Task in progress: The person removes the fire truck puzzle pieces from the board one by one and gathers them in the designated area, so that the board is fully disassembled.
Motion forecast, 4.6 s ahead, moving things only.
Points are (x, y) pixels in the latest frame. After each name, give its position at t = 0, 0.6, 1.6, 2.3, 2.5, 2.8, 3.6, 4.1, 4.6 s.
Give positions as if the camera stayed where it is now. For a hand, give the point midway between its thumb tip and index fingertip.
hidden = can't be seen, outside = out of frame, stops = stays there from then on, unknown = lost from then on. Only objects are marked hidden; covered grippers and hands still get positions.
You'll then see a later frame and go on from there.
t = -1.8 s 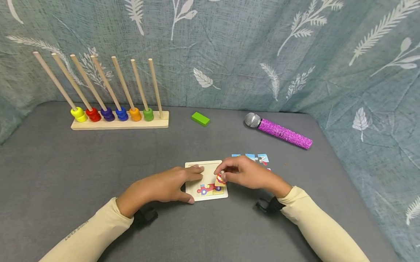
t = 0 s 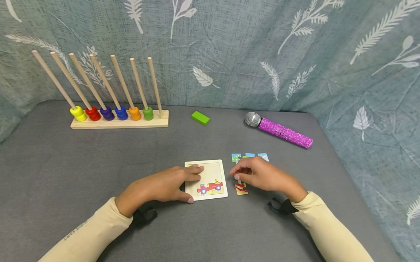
puzzle piece with red truck body and wheel: (203, 189) (203, 189) (203, 189) (204, 189) (204, 189) (205, 189) (204, 190) (207, 189) (219, 186)
right hand: (224, 176) (211, 179) (202, 181) (202, 184) (201, 183) (199, 183) (199, 186) (200, 184) (212, 179)

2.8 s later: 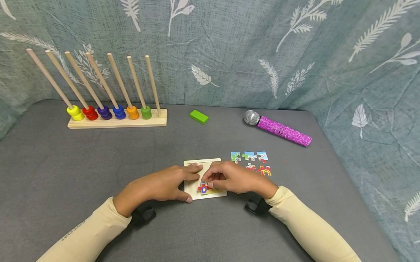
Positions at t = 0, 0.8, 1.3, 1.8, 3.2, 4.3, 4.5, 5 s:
puzzle piece with red truck body and wheel: (204, 188) (203, 189) (206, 188) (218, 185) (254, 187) stops
right hand: (198, 183) (198, 185) (199, 183) (211, 178) (245, 181) (247, 176) (245, 171) (233, 172)

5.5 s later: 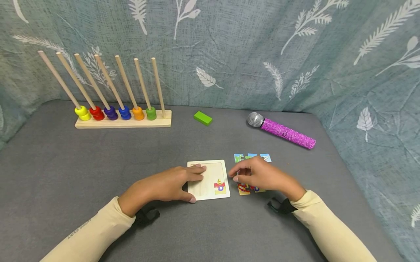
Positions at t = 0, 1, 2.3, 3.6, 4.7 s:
puzzle piece with wheel and yellow hose: (220, 188) (220, 188) (221, 187) (233, 184) (265, 181)
right hand: (224, 177) (212, 175) (210, 178) (222, 180) (251, 175)

